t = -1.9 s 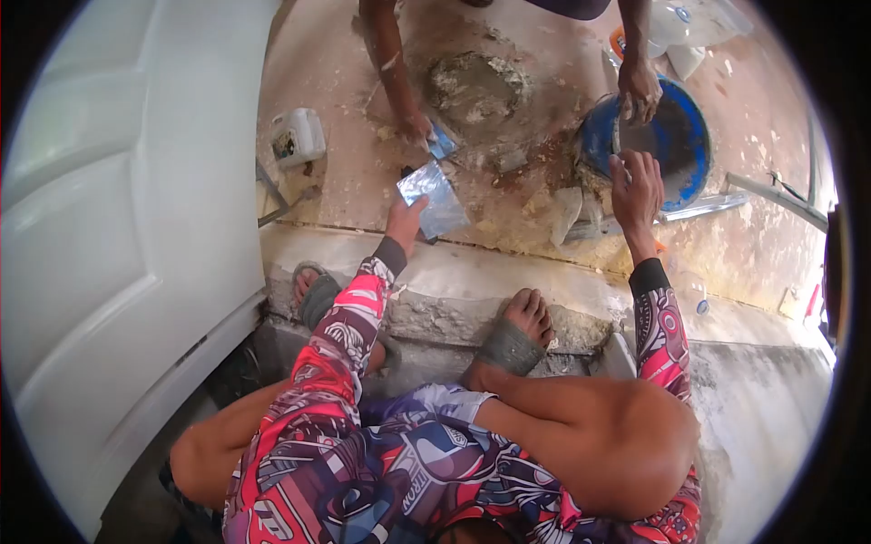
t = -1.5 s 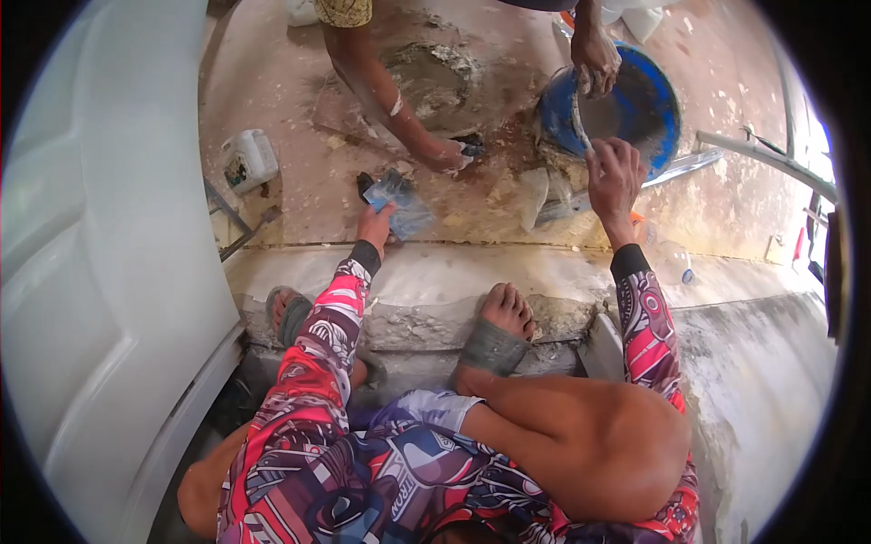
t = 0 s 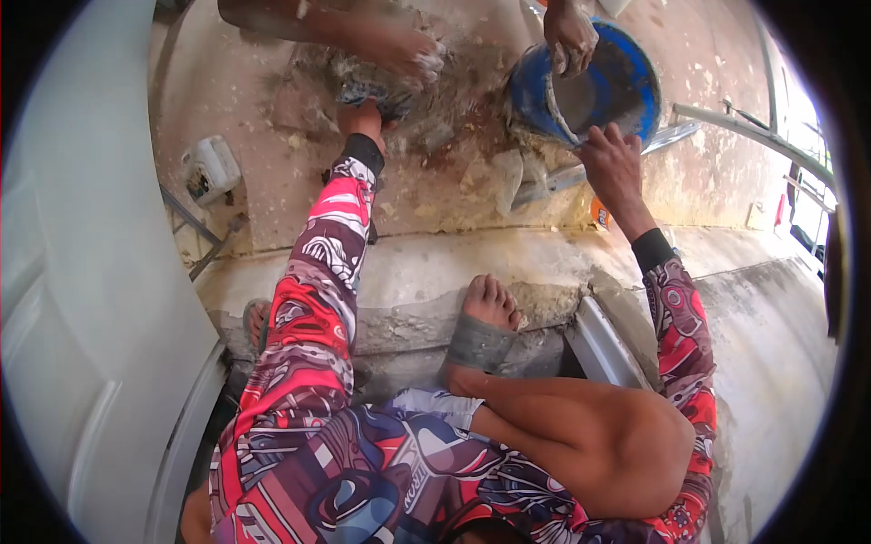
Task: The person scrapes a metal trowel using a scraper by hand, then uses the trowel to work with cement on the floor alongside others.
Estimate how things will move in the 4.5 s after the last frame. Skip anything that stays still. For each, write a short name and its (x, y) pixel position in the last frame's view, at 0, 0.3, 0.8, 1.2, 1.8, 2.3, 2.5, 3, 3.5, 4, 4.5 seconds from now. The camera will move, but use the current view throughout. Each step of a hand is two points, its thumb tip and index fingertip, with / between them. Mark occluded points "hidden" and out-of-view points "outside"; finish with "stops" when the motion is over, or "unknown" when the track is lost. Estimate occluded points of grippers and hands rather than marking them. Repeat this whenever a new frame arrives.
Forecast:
metal scraper blade: (374, 98) (381, 148) (402, 128) (389, 112) (423, 130) (381, 82) (368, 101) (347, 170) (345, 172) (357, 169) (364, 165)
small grey cement chunk: (437, 136) (437, 136) (437, 136) (437, 136) (437, 136) (437, 136) (437, 136) (437, 136) (436, 147) (471, 164) (474, 151)
left hand: (371, 97)/(368, 102) (376, 149)/(375, 152) (400, 131)/(399, 134) (389, 110)/(391, 111) (426, 133)/(422, 136) (383, 79)/(380, 82) (367, 93)/(360, 100) (345, 175)/(345, 173) (342, 175)/(342, 175) (353, 175)/(353, 176) (359, 167)/(359, 172)
right hand: (582, 154)/(587, 156) (586, 155)/(588, 160) (584, 156)/(588, 161) (583, 154)/(589, 159) (573, 152)/(585, 156) (579, 153)/(588, 157) (580, 150)/(596, 149) (444, 173)/(444, 148) (429, 159)/(433, 153) (471, 175)/(474, 171) (499, 164)/(501, 144)

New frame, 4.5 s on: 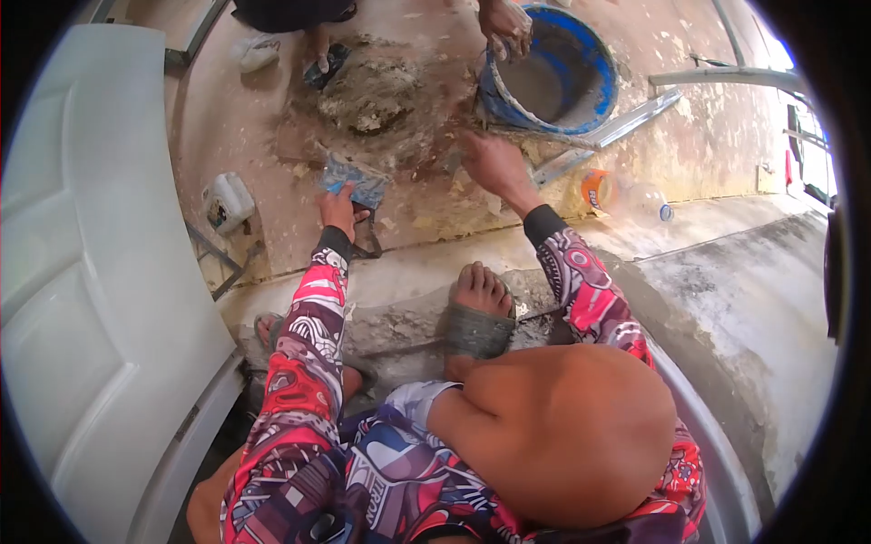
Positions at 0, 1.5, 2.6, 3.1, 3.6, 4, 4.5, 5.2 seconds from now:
metal scraper blade: (354, 180) (353, 105) (429, 115) (342, 115) (330, 150) (330, 161) (336, 169) (325, 159)
left hand: (349, 181)/(351, 187) (358, 106)/(363, 123) (424, 126)/(433, 122) (347, 121)/(349, 136) (329, 152)/(332, 156) (328, 164)/(326, 163) (331, 175)/(333, 175) (315, 163)/(316, 159)
right hand: (467, 156)/(466, 138) (523, 102)/(535, 64) stops

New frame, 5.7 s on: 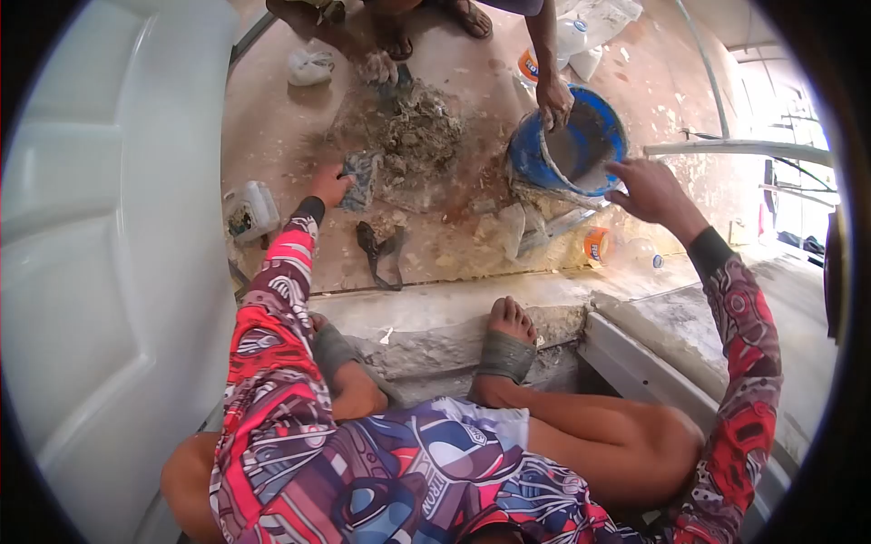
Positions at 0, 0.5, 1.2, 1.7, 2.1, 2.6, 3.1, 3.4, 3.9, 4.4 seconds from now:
metal scraper blade: (358, 180) (340, 171) (354, 122) (379, 118) (384, 139) (360, 191) (385, 157) (403, 151) (377, 171) (391, 185)
left hand: (351, 177)/(343, 175) (334, 169)/(330, 172) (349, 117)/(346, 113) (372, 126)/(370, 120) (391, 145)/(386, 145) (357, 184)/(354, 185) (393, 159)/(390, 158) (408, 162)/(408, 157) (375, 167)/(371, 178) (386, 176)/(388, 183)
right hand: (612, 192)/(614, 170) (602, 183)/(595, 192) (596, 187)/(585, 193) stops

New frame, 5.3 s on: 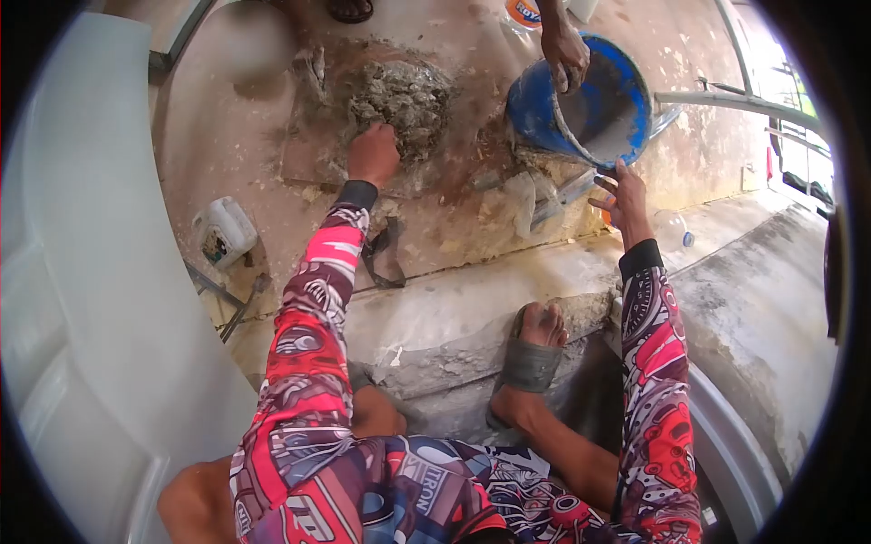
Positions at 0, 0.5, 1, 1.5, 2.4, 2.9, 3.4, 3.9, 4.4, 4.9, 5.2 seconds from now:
metal scraper blade: (377, 131) (389, 198) (376, 135) (369, 124) (332, 91) (356, 110) (387, 134) (335, 174) (351, 131) (383, 137) (389, 142)
left hand: (387, 140)/(387, 137) (384, 201)/(390, 202) (367, 125)/(367, 133) (380, 137)/(379, 134) (332, 97)/(327, 96) (377, 139)/(379, 135) (393, 155)/(394, 151) (332, 173)/(332, 179) (360, 136)/(355, 148) (391, 151)/(391, 148) (393, 158)/(396, 153)

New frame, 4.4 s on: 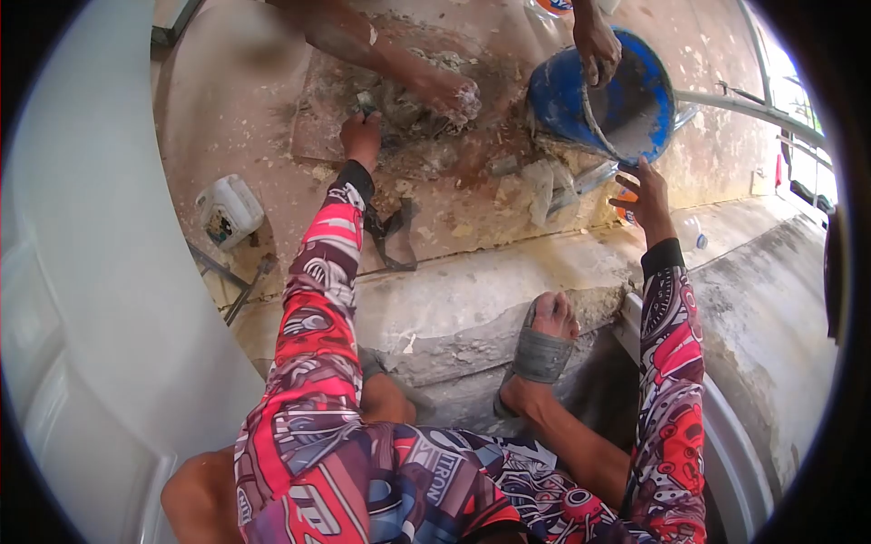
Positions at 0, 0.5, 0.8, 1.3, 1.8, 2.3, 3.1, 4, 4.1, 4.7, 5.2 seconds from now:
metal scraper blade: (367, 109) (403, 117) (410, 122) (395, 136) (361, 117) (375, 123) (393, 135) (414, 125) (408, 129) (329, 120) (432, 104)
left hand: (376, 114)/(371, 126) (411, 131)/(411, 128) (414, 139)/(416, 133) (385, 145)/(380, 149) (364, 123)/(360, 124) (378, 133)/(376, 137) (386, 124)/(387, 132) (418, 141)/(417, 138) (411, 145)/(411, 144) (329, 113)/(328, 123) (419, 117)/(420, 114)

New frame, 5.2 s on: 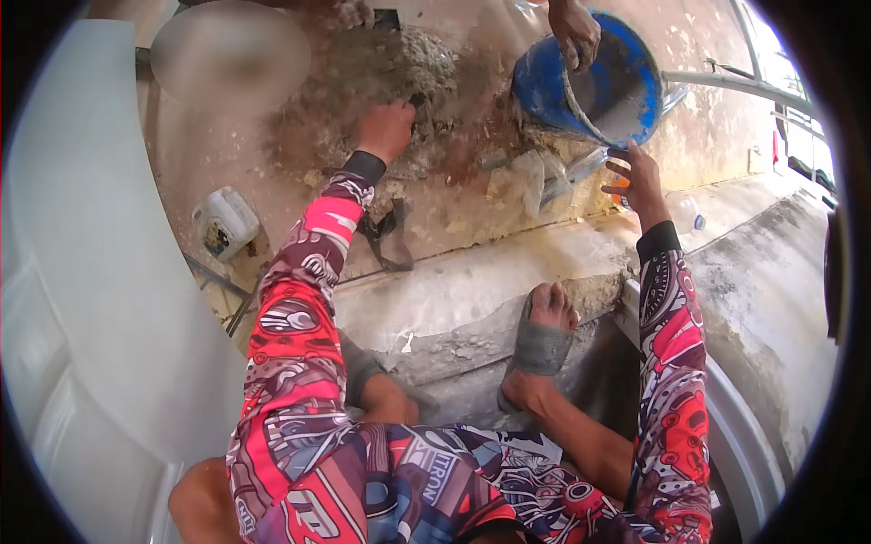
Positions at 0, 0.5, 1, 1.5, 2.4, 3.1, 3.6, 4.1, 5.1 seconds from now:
metal scraper blade: (414, 103) (413, 122) (376, 158) (396, 144) (395, 122) (389, 108) (408, 124) (364, 141) (371, 155)
left hand: (402, 117)/(403, 114) (407, 140)/(409, 137) (375, 160)/(376, 168) (381, 128)/(386, 130) (405, 139)/(403, 136) (395, 121)/(393, 120) (400, 141)/(401, 137) (365, 149)/(359, 156) (371, 141)/(364, 147)

